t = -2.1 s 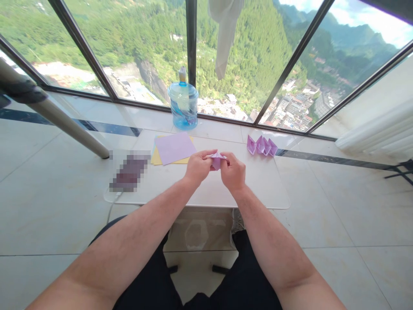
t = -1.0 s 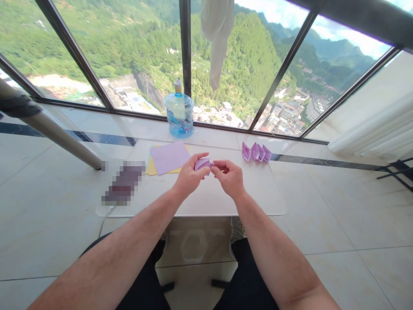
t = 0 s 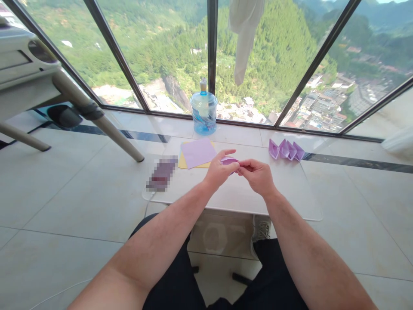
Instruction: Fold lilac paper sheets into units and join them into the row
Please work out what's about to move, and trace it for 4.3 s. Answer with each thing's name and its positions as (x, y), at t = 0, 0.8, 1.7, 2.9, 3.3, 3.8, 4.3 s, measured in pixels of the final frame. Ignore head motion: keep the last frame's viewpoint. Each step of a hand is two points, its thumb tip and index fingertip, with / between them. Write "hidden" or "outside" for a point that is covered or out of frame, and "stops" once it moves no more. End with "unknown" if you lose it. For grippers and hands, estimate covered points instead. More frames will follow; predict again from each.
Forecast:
folded lilac paper boat: (230, 162) (232, 170) (238, 159) (235, 169) stops
left hand: (239, 166)/(236, 152) (242, 170)/(242, 163) (240, 151)/(240, 151) (213, 159)/(204, 149) (208, 155)/(198, 143) (237, 169)/(234, 168) (240, 165)/(234, 169)
right hand: (235, 168)/(236, 166) (238, 172)/(239, 173) (240, 152)/(244, 152) (236, 162)/(239, 164) (237, 161)/(240, 163) (237, 163)/(238, 162) (235, 163)/(237, 165)

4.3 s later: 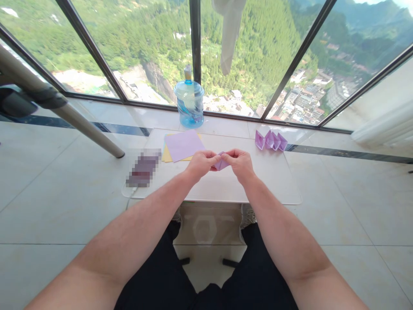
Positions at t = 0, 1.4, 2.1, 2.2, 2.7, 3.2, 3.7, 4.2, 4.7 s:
folded lilac paper boat: (221, 162) (216, 155) (215, 152) (215, 152) (216, 153) (217, 161) (215, 158) (212, 158) (213, 165)
left hand: (225, 157)/(220, 161) (217, 152)/(214, 155) (220, 155)/(217, 156) (219, 156)/(217, 156) (213, 147)/(218, 152) (220, 155)/(220, 159) (216, 143)/(214, 147) (216, 142)/(213, 148) (220, 150)/(216, 154)
right hand: (221, 155)/(223, 157) (217, 160)/(219, 164) (217, 160)/(220, 166) (216, 161)/(219, 167) (221, 156)/(226, 150) (220, 157)/(218, 158) (222, 156)/(223, 157) (215, 159)/(223, 168) (211, 165)/(215, 164)

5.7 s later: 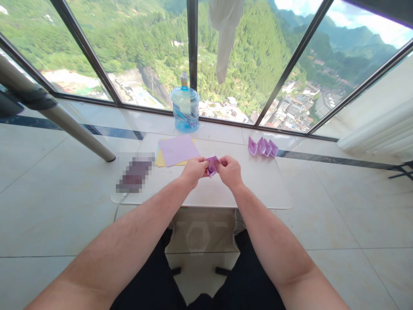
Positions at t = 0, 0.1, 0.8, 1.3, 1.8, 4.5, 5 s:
right hand: (215, 161)/(218, 166) (216, 161)/(219, 166) (213, 163)/(215, 158) (214, 170)/(213, 160) (216, 168)/(217, 168) (215, 169)/(216, 164) (215, 166)/(219, 159)

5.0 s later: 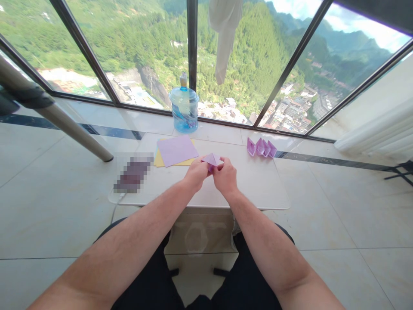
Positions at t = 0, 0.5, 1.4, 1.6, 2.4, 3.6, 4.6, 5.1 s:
folded lilac paper boat: (212, 162) (221, 157) (226, 158) (224, 157) (220, 156) (222, 161) (223, 166) (221, 164)
left hand: (214, 168)/(217, 161) (219, 165)/(215, 166) (221, 162)/(217, 166) (220, 160)/(215, 165) (212, 158)/(207, 160) (218, 161)/(216, 161) (214, 165)/(214, 168) (216, 162)/(215, 162)
right hand: (214, 167)/(218, 160) (218, 164)/(219, 165) (216, 167)/(219, 164) (215, 165)/(221, 161) (231, 156)/(231, 159) (233, 159)/(233, 162) (231, 164)/(231, 165) (229, 163)/(229, 165)

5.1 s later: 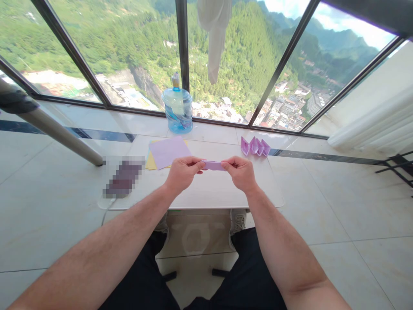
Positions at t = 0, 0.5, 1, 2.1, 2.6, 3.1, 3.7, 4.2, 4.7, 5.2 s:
left hand: (208, 163)/(207, 163) (208, 164)/(206, 163) (210, 168)/(209, 169) (212, 171)/(210, 174) (209, 169)/(208, 170) (213, 167)/(212, 170) (214, 170)/(211, 171) (207, 170)/(209, 169) (208, 167)/(208, 170) (203, 164)/(205, 165)
right hand: (221, 164)/(221, 165) (219, 165)/(219, 166) (218, 167)/(219, 170) (213, 170)/(212, 173) (216, 168)/(216, 171) (215, 169)/(215, 171) (222, 168)/(222, 173) (226, 168)/(224, 173) (221, 165)/(222, 171) (217, 166)/(220, 170)

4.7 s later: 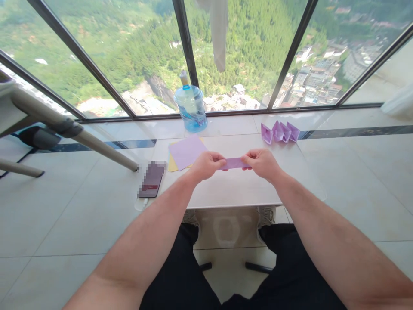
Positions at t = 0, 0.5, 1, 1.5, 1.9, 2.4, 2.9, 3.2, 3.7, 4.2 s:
folded lilac paper boat: (234, 163) (229, 161) (223, 149) (223, 158) (224, 154) (229, 153) (228, 158) (226, 156) (234, 152) (258, 133)
left hand: (227, 162)/(228, 165) (222, 159)/(224, 160) (219, 149)/(218, 138) (226, 152)/(221, 147) (229, 161)/(228, 152) (220, 164)/(227, 151) (224, 159)/(228, 154) (224, 156)/(225, 151) (227, 154)/(228, 145) (224, 167)/(231, 149)
right hand: (242, 158)/(243, 164) (237, 159)/(241, 163) (235, 152)/(234, 152) (228, 161)/(226, 158) (229, 162)/(227, 159) (232, 161)/(230, 159) (231, 164)/(229, 161) (232, 165)/(230, 160) (244, 161)/(241, 162) (262, 144)/(259, 148)

